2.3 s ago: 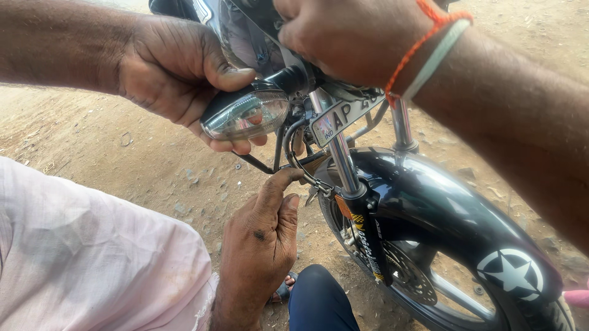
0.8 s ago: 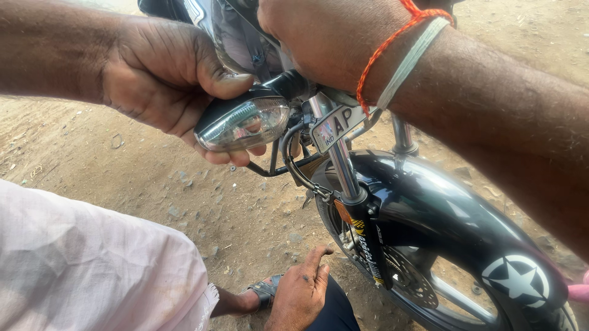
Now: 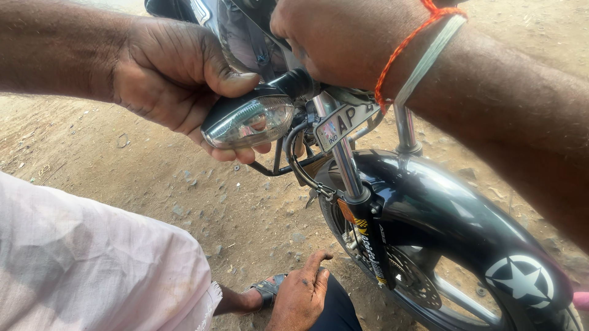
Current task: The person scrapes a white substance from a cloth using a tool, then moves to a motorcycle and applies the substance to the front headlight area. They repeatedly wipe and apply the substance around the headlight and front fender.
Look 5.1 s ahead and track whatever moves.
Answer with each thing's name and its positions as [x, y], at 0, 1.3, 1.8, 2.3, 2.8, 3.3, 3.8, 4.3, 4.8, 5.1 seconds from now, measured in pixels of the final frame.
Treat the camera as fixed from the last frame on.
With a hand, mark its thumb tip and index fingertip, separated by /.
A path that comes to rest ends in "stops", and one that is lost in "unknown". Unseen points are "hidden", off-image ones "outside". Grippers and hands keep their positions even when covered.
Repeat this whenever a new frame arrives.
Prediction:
left hand: [326, 271]/[328, 257] [322, 276]/[325, 261] [322, 277]/[324, 261] [320, 278]/[323, 264] stops
right hand: [303, 49]/[305, 36] [298, 34]/[300, 27] [289, 41]/[301, 31] [305, 35]/[309, 27] [302, 48]/[310, 30] [299, 35]/[303, 20] [306, 36]/[313, 19] unknown

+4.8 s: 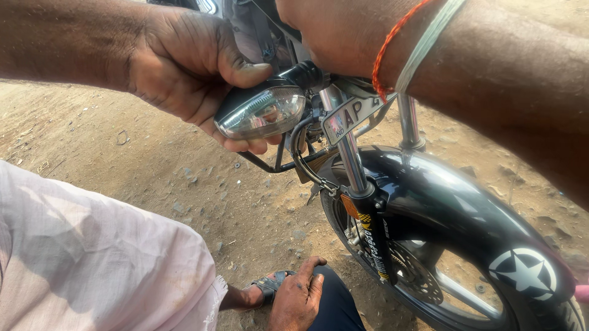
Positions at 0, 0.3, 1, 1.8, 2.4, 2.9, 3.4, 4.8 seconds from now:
small white glue tube: hidden hidden hidden [365, 26] [388, 249] [377, 268] [363, 273] [366, 269]
small metal screw: hidden hidden hidden [306, 277] [325, 268] [345, 257] [356, 266] [345, 253]
left hand: [320, 276]/[322, 262] [319, 275]/[320, 262] [317, 275]/[319, 263] [310, 277]/[317, 267] [320, 270]/[325, 260] [342, 262]/[343, 249] [353, 270]/[355, 261] [343, 258]/[344, 245]
right hand: [296, 20]/[300, 10] [295, 21]/[300, 13] [305, 24]/[310, 16] [386, 47]/[387, 37] [399, 258]/[393, 249] [389, 276]/[382, 270] [375, 286]/[375, 273] [380, 277]/[374, 273]

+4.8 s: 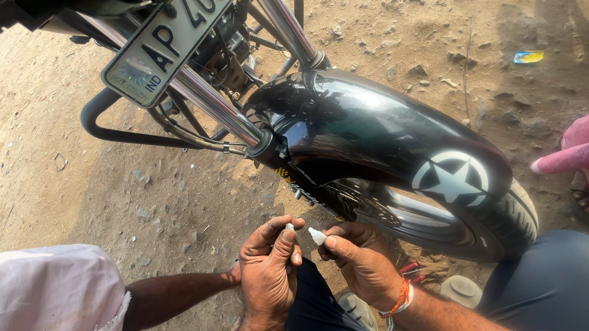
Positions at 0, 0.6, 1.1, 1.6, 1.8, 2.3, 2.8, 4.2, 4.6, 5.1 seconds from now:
small white glue tube: [318, 236] [313, 244] [314, 244] [302, 240] [281, 243] [292, 243] [296, 234] [292, 241] [293, 240] [321, 248]
small metal screw: [290, 227] [300, 239] hidden hidden hidden hidden hidden hidden hidden hidden
green-handled screwdriver: [356, 285] [356, 285] [356, 285] [356, 285] [354, 279] [302, 272] hidden hidden [317, 255] [322, 241]
left hand: [288, 233]/[288, 218] [300, 243]/[299, 229] [311, 247]/[307, 233] [308, 242]/[303, 235] [286, 251]/[282, 246] [296, 242]/[289, 236] [302, 237]/[297, 232] [299, 241]/[294, 237] [299, 241]/[298, 232] [318, 254]/[318, 243]
right hand: [333, 240]/[327, 236] [329, 246]/[326, 242] [325, 243]/[320, 240] [354, 279]/[351, 272] [372, 288]/[365, 278] [340, 241]/[331, 231] [107, 86]/[36, 47] unknown

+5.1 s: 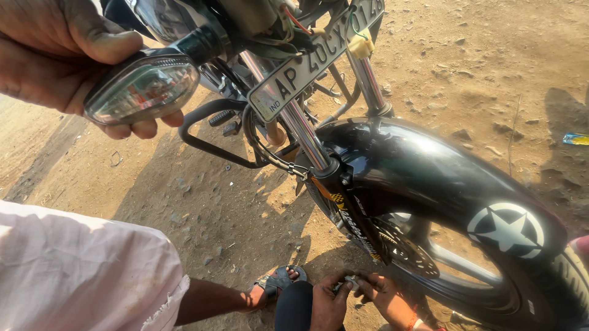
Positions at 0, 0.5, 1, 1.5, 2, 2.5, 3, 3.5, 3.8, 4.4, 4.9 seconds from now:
small white glue tube: [352, 280] [352, 273] [340, 276] [353, 277] [361, 276] [360, 277] [352, 278] [282, 153] [240, 67] hidden hidden
green-handled screwdriver: [386, 286] [382, 297] stops
left hand: [351, 284]/[351, 274] [351, 276]/[351, 261] [341, 275]/[335, 251] [350, 279]/[342, 251] [363, 290]/[352, 260] [349, 275]/[348, 270] [347, 280]/[349, 272] [260, 172]/[251, 153] [228, 108]/[215, 84] [235, 109]/[225, 90] [242, 133]/[221, 110]
right hand: [363, 288]/[356, 277] [365, 274]/[353, 273] [366, 272]/[359, 270] [363, 277]/[358, 277] [365, 277]/[363, 274] [371, 277]/[367, 274] [356, 288]/[353, 273] [288, 160]/[286, 144] [254, 78]/[253, 61] [247, 110]/[240, 73] [271, 129]/[241, 70]

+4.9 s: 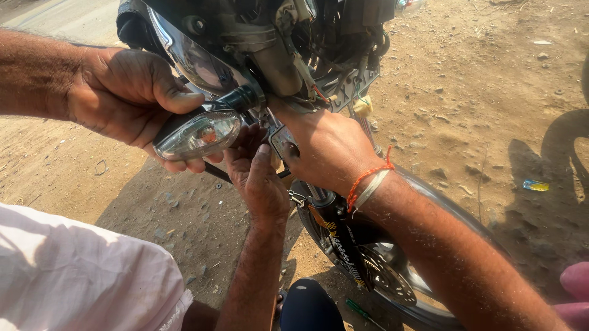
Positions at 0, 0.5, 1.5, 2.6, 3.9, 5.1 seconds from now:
left hand: [264, 151]/[245, 128] [267, 160]/[249, 138] [294, 142]/[273, 98] [314, 141]/[300, 113] [303, 151]/[276, 102] [304, 146]/[280, 92]
right hand: [293, 151]/[273, 99] [302, 146]/[278, 93] [338, 147]/[334, 119] [331, 148]/[328, 127] [335, 150]/[331, 125] [335, 154]/[332, 125]

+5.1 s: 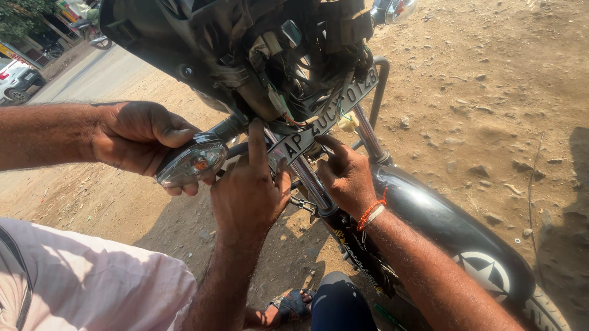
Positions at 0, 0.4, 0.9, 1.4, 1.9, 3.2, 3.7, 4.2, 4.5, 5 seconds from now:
left hand: [284, 165]/[252, 120] [246, 153]/[240, 122] [232, 167]/[243, 122] [224, 175]/[247, 116] [209, 170]/[231, 121] [256, 170]/[235, 140] [232, 138]/[221, 130] [236, 137]/[229, 129] [239, 136]/[232, 129] [245, 131]/[239, 130]
right hand: [322, 166]/[317, 138] [322, 165]/[316, 137] [319, 167]/[313, 141] [270, 177]/[263, 122] [258, 167]/[241, 116] [293, 151]/[253, 111] [295, 150]/[254, 112] [293, 153]/[248, 114] [295, 152]/[257, 111] [295, 151]/[256, 111]

